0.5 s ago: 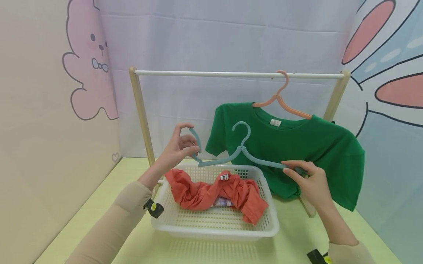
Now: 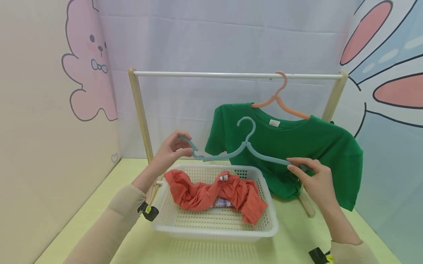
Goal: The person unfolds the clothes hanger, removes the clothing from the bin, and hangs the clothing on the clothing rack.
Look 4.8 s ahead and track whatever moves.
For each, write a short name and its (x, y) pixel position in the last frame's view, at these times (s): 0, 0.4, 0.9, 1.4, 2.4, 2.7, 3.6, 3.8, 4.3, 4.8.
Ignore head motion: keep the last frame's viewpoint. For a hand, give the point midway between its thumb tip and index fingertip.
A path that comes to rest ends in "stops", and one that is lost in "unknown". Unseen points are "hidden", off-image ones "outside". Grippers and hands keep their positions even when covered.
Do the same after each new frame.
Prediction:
light blue folding hanger: (246, 144) (245, 145) (248, 141) (248, 136) (248, 143) (248, 145) (249, 143) (254, 141) (261, 135) (260, 134)
left hand: (190, 145) (189, 150) (187, 150) (186, 147) (185, 149) (186, 151) (186, 148) (183, 146) (193, 160) (208, 180)
right hand: (288, 163) (287, 163) (288, 161) (284, 161) (270, 165) (269, 165) (269, 164) (273, 162) (279, 158) (277, 156)

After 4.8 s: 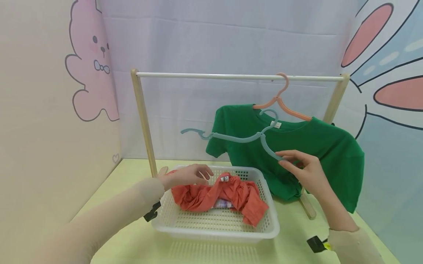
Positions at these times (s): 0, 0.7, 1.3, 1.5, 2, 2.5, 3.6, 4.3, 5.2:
light blue folding hanger: (261, 135) (261, 136) (265, 134) (266, 134) (271, 132) (277, 129) (275, 132) (277, 132) (285, 128)
coral red T-shirt: (219, 194) (219, 194) (216, 189) (213, 187) (208, 180) (200, 174) (209, 189) (209, 190) (189, 167)
left hand: (209, 180) (215, 185) (199, 154) (193, 147) (182, 123) (183, 114) (196, 178) (189, 169) (189, 118)
right hand: (278, 158) (278, 158) (282, 158) (282, 158) (286, 156) (291, 154) (288, 157) (291, 157) (297, 155)

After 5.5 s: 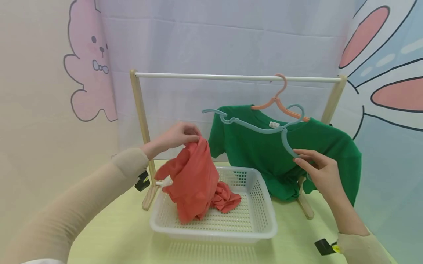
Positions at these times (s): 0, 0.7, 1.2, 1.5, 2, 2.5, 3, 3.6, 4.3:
coral red T-shirt: (196, 182) (215, 207) (215, 207) (215, 208) (213, 198) (200, 175) (196, 159) (204, 191) (211, 203)
left hand: (200, 139) (198, 189) (201, 199) (207, 182) (208, 150) (189, 117) (190, 97) (213, 157) (203, 196)

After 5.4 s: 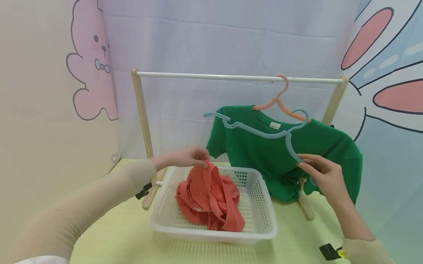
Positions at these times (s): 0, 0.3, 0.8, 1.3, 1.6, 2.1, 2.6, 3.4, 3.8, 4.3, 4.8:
light blue folding hanger: (288, 133) (288, 136) (286, 136) (283, 137) (269, 139) (271, 137) (263, 136) (246, 137) (263, 134) (272, 133) (277, 131)
coral red T-shirt: (210, 198) (207, 187) (202, 172) (202, 178) (202, 181) (202, 181) (201, 181) (201, 183) (203, 175) (204, 171) (206, 170)
left hand: (206, 167) (200, 140) (196, 112) (198, 124) (204, 128) (202, 130) (201, 132) (212, 135) (193, 123) (190, 120) (189, 118)
right hand: (299, 160) (300, 163) (299, 162) (296, 163) (284, 163) (287, 161) (279, 159) (264, 159) (279, 158) (287, 158) (289, 157)

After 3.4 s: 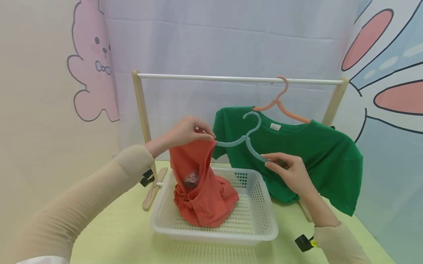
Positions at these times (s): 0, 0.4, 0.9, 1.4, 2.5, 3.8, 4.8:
light blue folding hanger: (246, 138) (263, 135) (272, 134) (277, 132) (273, 133) (267, 135) (251, 132)
coral red T-shirt: (200, 184) (203, 176) (203, 172) (205, 171) (203, 176) stops
left hand: (211, 136) (193, 124) (190, 121) (189, 119) (189, 125) (197, 127) (205, 131)
right hand: (264, 160) (279, 159) (288, 159) (289, 158) (288, 160) (283, 161) (269, 157)

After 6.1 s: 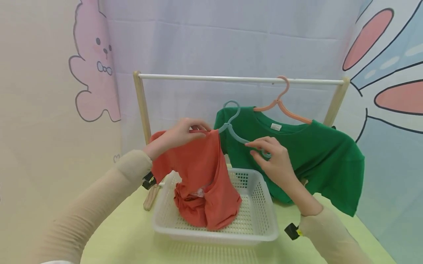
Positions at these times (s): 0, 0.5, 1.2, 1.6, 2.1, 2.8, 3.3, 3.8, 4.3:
light blue folding hanger: (228, 125) (218, 119) (205, 113) (199, 114) (191, 121) (189, 128) (189, 130) stops
coral red T-shirt: (202, 177) (197, 173) (192, 172) (190, 174) (198, 174) (201, 175) stops
left hand: (207, 134) (198, 129) (187, 124) (181, 126) (174, 133) (171, 141) stops
right hand: (247, 150) (207, 177) (209, 188) (217, 188) (243, 169) (259, 163) (264, 155) stops

